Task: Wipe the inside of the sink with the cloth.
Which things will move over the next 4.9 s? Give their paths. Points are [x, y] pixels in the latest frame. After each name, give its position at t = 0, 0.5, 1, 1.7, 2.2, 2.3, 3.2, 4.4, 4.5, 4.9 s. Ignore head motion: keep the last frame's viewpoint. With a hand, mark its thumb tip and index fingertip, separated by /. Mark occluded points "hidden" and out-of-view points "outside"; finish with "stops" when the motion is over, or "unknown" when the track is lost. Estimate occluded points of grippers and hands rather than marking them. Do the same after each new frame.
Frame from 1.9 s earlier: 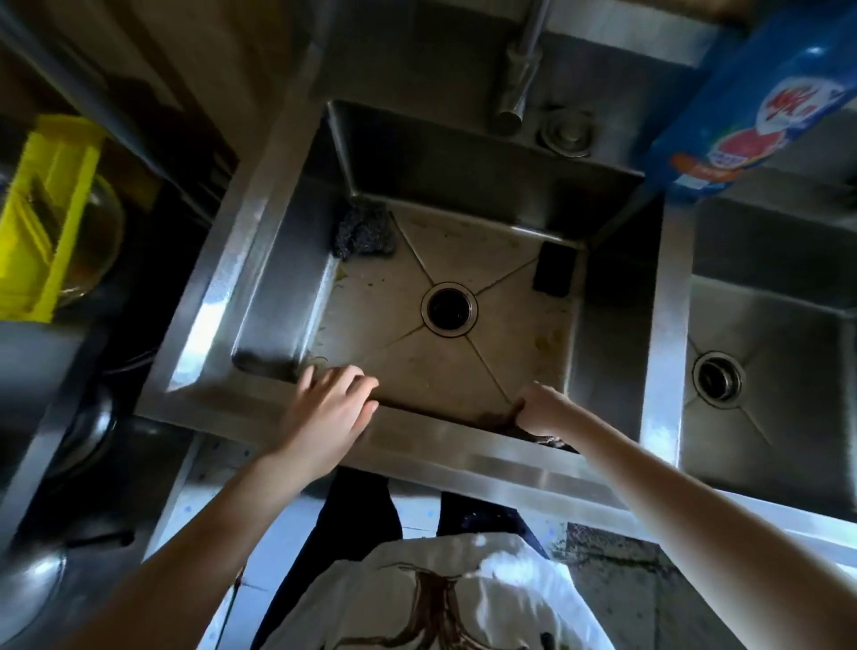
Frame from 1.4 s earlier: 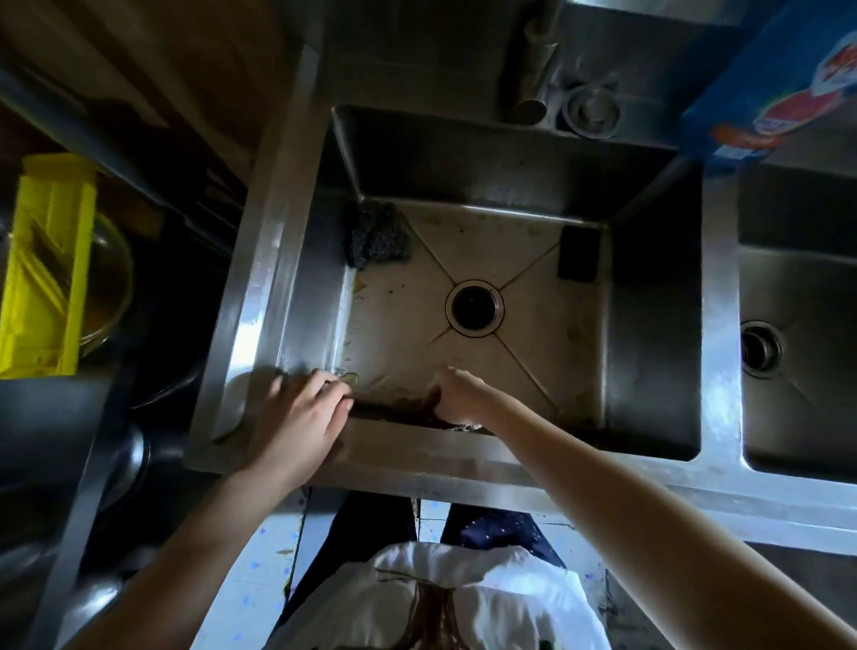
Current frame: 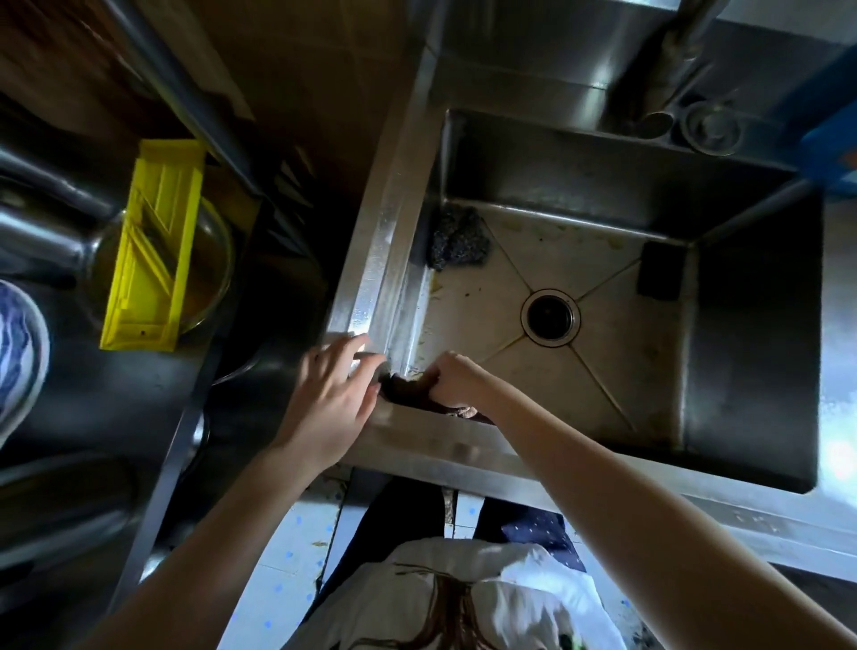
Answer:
brown cloth: [412, 393] [528, 422] [410, 383] [419, 276] [410, 352] [413, 342] [418, 313] [547, 197] [565, 191] [542, 175]
left hand: [367, 380]/[374, 360] [365, 320]/[375, 286] [372, 288]/[382, 252] [369, 278]/[373, 242] [385, 251]/[388, 218] [389, 250]/[392, 215] [390, 250]/[391, 218] [456, 176]/[458, 138] [473, 166]/[475, 127] [490, 136]/[493, 98]
right hand: [430, 384]/[430, 395] [541, 405]/[543, 403] [418, 373]/[417, 371] [418, 280]/[414, 264] [402, 360]/[402, 348] [408, 349]/[409, 334] [411, 337]/[413, 312] [548, 203]/[556, 199] [572, 188]/[577, 190] [530, 165]/[555, 174]

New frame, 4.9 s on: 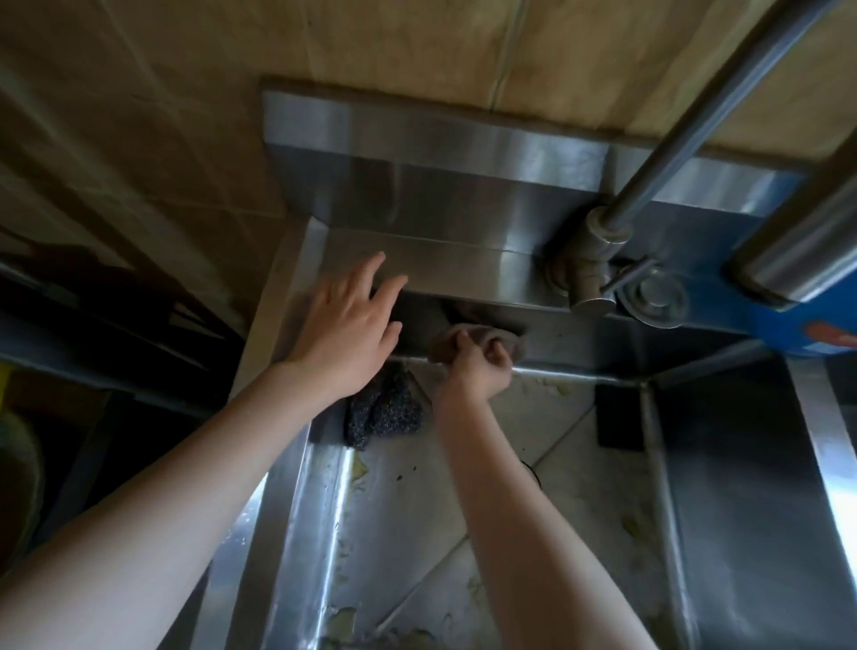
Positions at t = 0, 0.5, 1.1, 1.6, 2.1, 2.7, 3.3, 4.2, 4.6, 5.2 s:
brown cloth: [471, 342] [661, 357] [483, 344] [666, 362] [468, 348] [611, 348] [539, 348] [507, 349] [604, 393] [546, 503]
left hand: [398, 320]/[397, 274] [430, 323]/[436, 273] [472, 347]/[483, 301] [494, 329]/[508, 306] [412, 347]/[425, 308] [425, 313]/[428, 294] [425, 318]/[414, 311] [424, 330]/[438, 278] [412, 368]/[426, 310] [351, 465]/[366, 395]
right hand: [455, 334]/[486, 336] [639, 354]/[674, 361] [473, 344]/[476, 338] [664, 363]/[689, 365] [473, 352]/[478, 344] [609, 350]/[624, 344] [545, 349]/[537, 345] [512, 348]/[516, 343] [604, 406]/[607, 380] [545, 530]/[554, 492]

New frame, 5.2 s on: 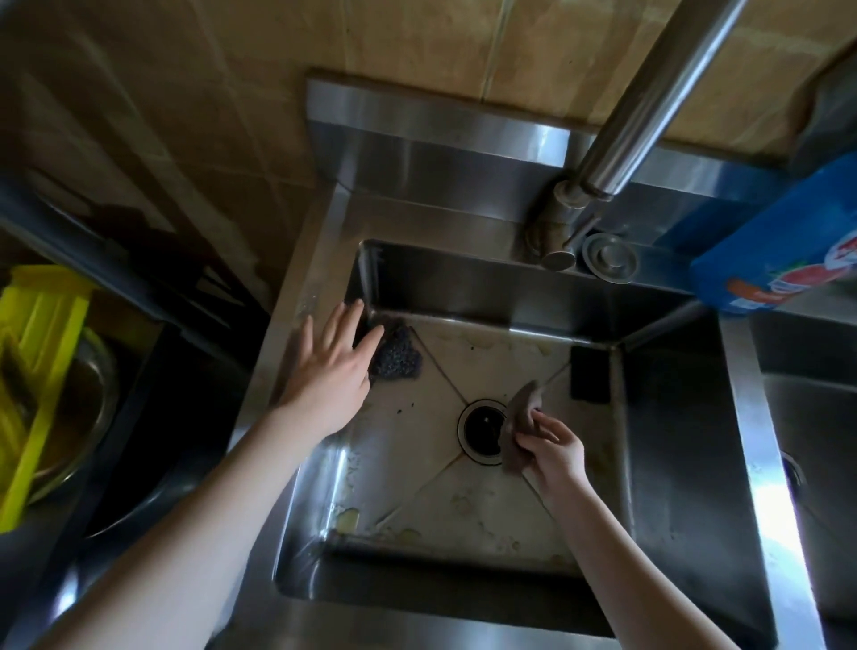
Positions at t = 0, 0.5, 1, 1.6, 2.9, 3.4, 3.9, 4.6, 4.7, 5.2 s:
brown cloth: [518, 423] [389, 433] [362, 423] [360, 498] [378, 421] [359, 523] [492, 539] [432, 488] [464, 504] [501, 525]
left hand: [364, 371]/[378, 319] [301, 409]/[311, 356] [291, 439]/[300, 391] [285, 478]/[293, 425] [286, 480]/[295, 432] [288, 518]/[290, 472] [355, 583]/[341, 537] [376, 615]/[367, 577] [382, 619]/[372, 582] outside/[416, 614]
right hand: [516, 443]/[526, 417] [409, 453]/[389, 430] [373, 445]/[360, 410] [405, 495]/[362, 485] [412, 430]/[393, 405] [383, 547]/[363, 538] [530, 554]/[510, 558] [472, 487]/[443, 485] [501, 510]/[473, 506] [525, 536]/[509, 534]

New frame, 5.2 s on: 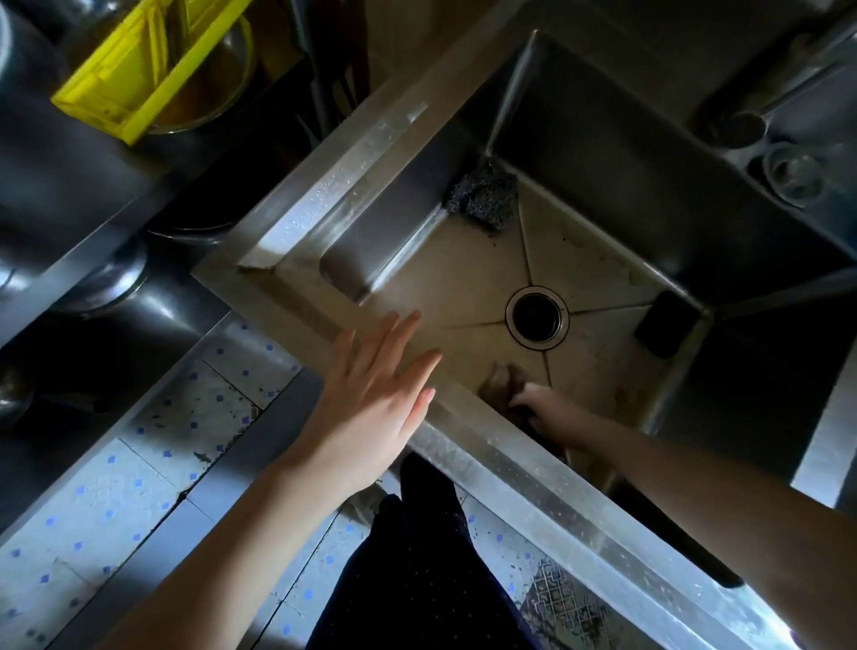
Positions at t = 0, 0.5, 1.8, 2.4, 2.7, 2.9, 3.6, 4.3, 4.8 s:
brown cloth: [506, 393] [477, 369] [614, 379] [581, 418] [600, 381] [604, 372] [597, 381] [558, 397] [577, 339]
left hand: [421, 389]/[421, 357] [483, 426]/[472, 387] [568, 445]/[539, 414] [559, 448]/[529, 418] [558, 448]/[530, 417] [553, 443]/[527, 411] [556, 437]/[530, 405] [546, 428]/[518, 398] [530, 428]/[516, 397]
right hand: [523, 411]/[508, 406] [498, 379]/[473, 376] [637, 383]/[631, 377] [612, 422]/[606, 401] [631, 378]/[627, 366] [631, 378]/[634, 358] [633, 385]/[637, 360] [583, 415]/[586, 394] [601, 347]/[602, 323]

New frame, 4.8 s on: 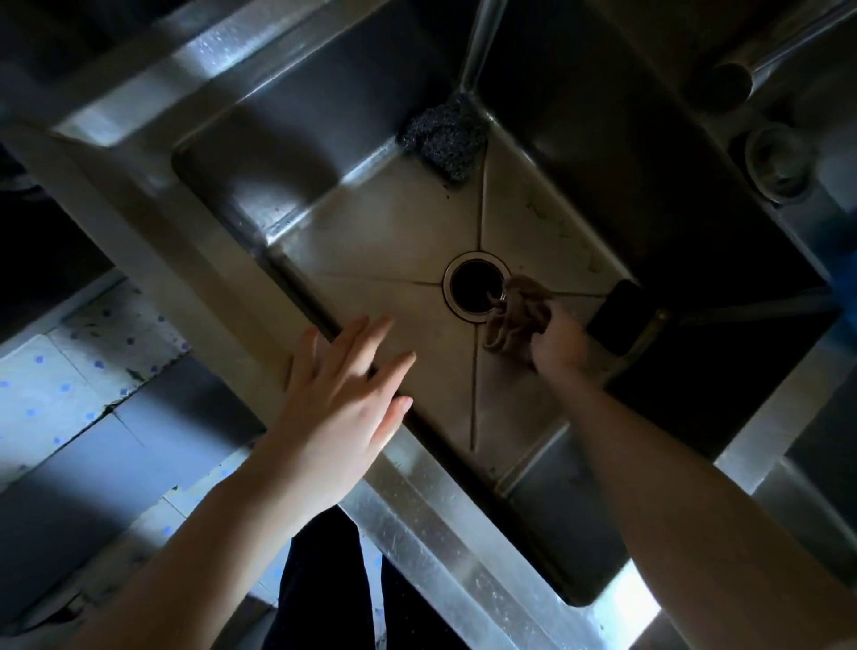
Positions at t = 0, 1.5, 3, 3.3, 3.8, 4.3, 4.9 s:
brown cloth: [516, 319] [500, 215] [394, 203] [375, 194] [423, 284] [481, 214] [446, 288]
left hand: [395, 397]/[392, 361] [341, 359]/[342, 339] [331, 311]/[327, 308] [335, 317]/[328, 312] stops
right hand: [538, 333]/[547, 308] [524, 232]/[521, 205] [436, 215]/[411, 188] [404, 204]/[390, 180] [457, 279]/[433, 269] [511, 220]/[497, 193] [473, 285]/[456, 273]

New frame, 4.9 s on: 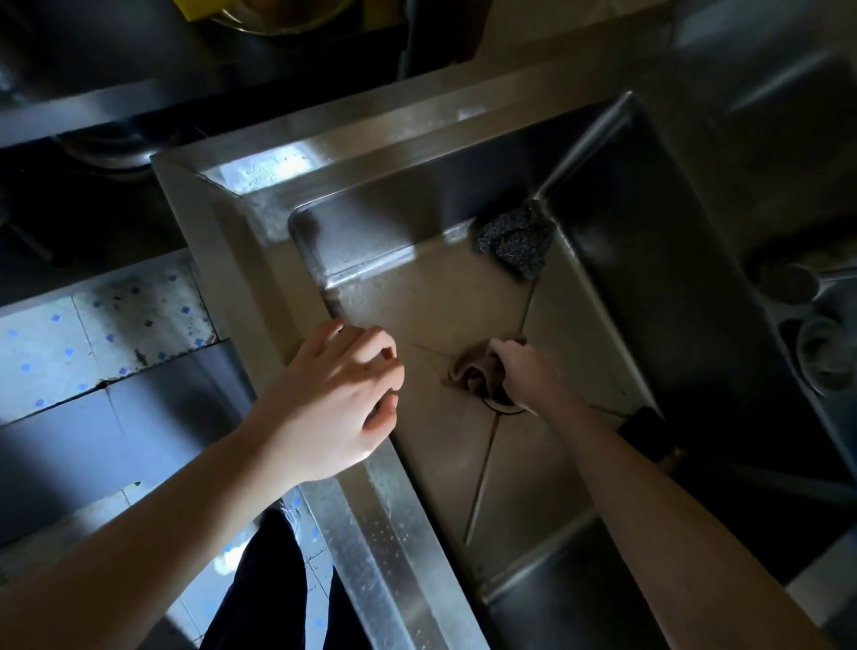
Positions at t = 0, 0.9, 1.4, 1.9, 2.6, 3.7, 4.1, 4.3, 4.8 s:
brown cloth: [478, 371] [562, 354] [588, 362] [515, 331] [436, 391] [457, 331] [431, 418] [476, 462] [455, 479]
left hand: [388, 392]/[380, 391] [388, 391]/[383, 385] [386, 392]/[381, 387] [385, 392]/[379, 386] [384, 391]/[378, 386] [385, 390]/[378, 387] [384, 390]/[379, 385] [385, 389]/[378, 386] [378, 402]/[393, 403]
right hand: [506, 376]/[491, 359] [557, 367]/[568, 354] [601, 371]/[613, 372] [530, 344]/[528, 330] [449, 410]/[430, 399] [472, 353]/[456, 328] [431, 454]/[410, 441] [500, 504]/[480, 480] [471, 517]/[447, 496]

